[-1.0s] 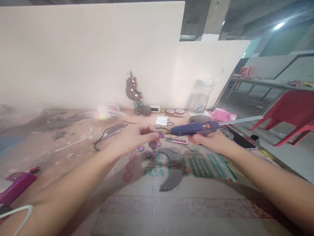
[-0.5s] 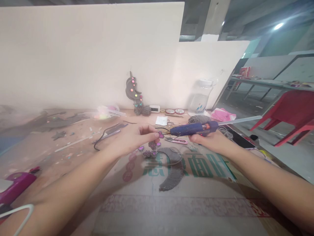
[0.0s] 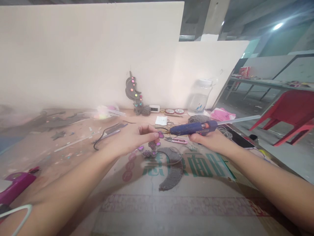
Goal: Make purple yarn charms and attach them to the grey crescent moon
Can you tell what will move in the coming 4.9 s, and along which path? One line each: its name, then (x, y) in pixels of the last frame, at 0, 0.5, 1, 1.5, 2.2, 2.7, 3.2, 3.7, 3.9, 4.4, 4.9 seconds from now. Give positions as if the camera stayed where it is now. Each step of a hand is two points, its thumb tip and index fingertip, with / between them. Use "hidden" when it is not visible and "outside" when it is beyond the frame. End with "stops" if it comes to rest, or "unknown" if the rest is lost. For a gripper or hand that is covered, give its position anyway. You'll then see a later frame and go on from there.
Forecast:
blue hot glue gun: (196, 128) (197, 128) (194, 128) (190, 114) (176, 115) (170, 116) stops
purple heart bead: (160, 135) (161, 135) (160, 134) (148, 121) (151, 124) (162, 141) (158, 147) (160, 153) stops
left hand: (161, 135)/(158, 141) (160, 135)/(157, 140) (160, 133)/(158, 138) (149, 124)/(146, 126) (150, 126)/(149, 128) (163, 141)/(161, 141) (158, 146)/(156, 150) (159, 152)/(159, 154) (160, 152)/(158, 154) (160, 155)/(158, 157) (159, 155)/(158, 158)
right hand: (188, 136)/(187, 136) (188, 136)/(193, 138) (187, 135)/(193, 142) (186, 118)/(186, 120) unknown

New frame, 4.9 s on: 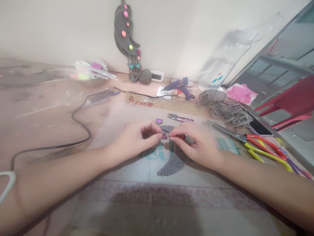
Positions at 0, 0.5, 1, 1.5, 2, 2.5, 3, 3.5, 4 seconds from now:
left hand: (162, 137)/(160, 138) (163, 137)/(161, 139) (163, 137)/(162, 139) (164, 138)/(164, 138) (166, 140)/(166, 140) (163, 140)/(163, 142) (165, 142)/(165, 143) (165, 140)/(165, 141) (164, 139)/(166, 138)
right hand: (171, 137)/(170, 140) (172, 138)/(169, 142) (172, 138)/(167, 141) (172, 142)/(171, 137) (172, 141)/(168, 138) (170, 143)/(168, 137) (170, 139)/(169, 142) (173, 139)/(168, 135) (166, 147)/(168, 133)

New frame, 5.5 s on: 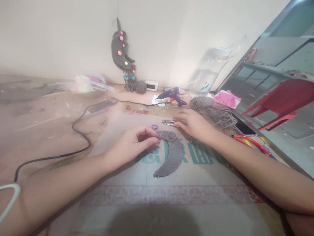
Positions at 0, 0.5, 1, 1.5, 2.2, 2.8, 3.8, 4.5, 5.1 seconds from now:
pink thread snips: (173, 123) (195, 103) (180, 132) (172, 136) (171, 135) (171, 136) (177, 136) (180, 129) (190, 133)
right hand: (175, 121)/(174, 120) (183, 109)/(182, 112) (178, 132)/(175, 135) (175, 136)/(168, 134) (176, 136)/(167, 132) (174, 137)/(167, 134) (175, 137)/(169, 132) (168, 138)/(168, 138) (188, 122)/(172, 133)

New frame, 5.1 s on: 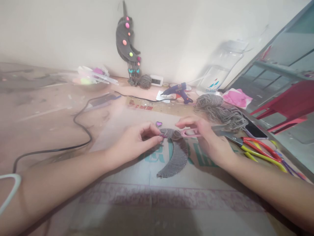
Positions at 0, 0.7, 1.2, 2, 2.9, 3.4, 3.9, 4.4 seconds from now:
pink thread snips: (199, 133) (193, 140) (191, 141) (198, 139) (196, 134) (195, 131) (184, 136) (178, 138)
right hand: (199, 121)/(179, 132) (176, 138)/(182, 139) (174, 138)/(180, 139) (182, 135)/(186, 135) (189, 130)/(177, 136) (186, 132)/(178, 129) (181, 137)/(173, 135) (178, 140)/(172, 141)

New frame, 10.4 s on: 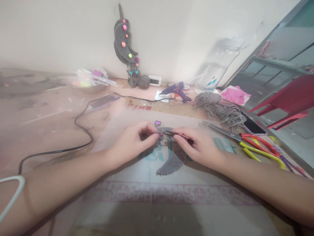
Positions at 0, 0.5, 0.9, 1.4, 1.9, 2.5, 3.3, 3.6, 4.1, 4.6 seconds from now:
pink thread snips: (177, 135) (177, 135) (179, 133) (188, 119) (183, 125) (171, 136) (174, 134) (174, 136) (174, 135) (180, 131)
purple heart bead: (160, 136) (160, 136) (160, 135) (160, 136) (165, 138) (162, 142) (160, 136) (161, 138) (161, 136) (166, 133)
left hand: (158, 136)/(155, 138) (159, 135)/(155, 138) (159, 134)/(154, 136) (157, 127)/(152, 132) (161, 136)/(162, 142) (162, 138)/(162, 131) (158, 130)/(156, 134) (160, 134)/(158, 137) (156, 128)/(156, 132) (156, 128)/(157, 127)
right hand: (175, 137)/(168, 136) (175, 137)/(168, 137) (177, 134)/(170, 133) (181, 119)/(177, 118) (179, 129)/(170, 125) (168, 139)/(165, 140) (165, 136)/(161, 130) (163, 141)/(164, 130) (165, 137)/(163, 138) (169, 134)/(169, 136)

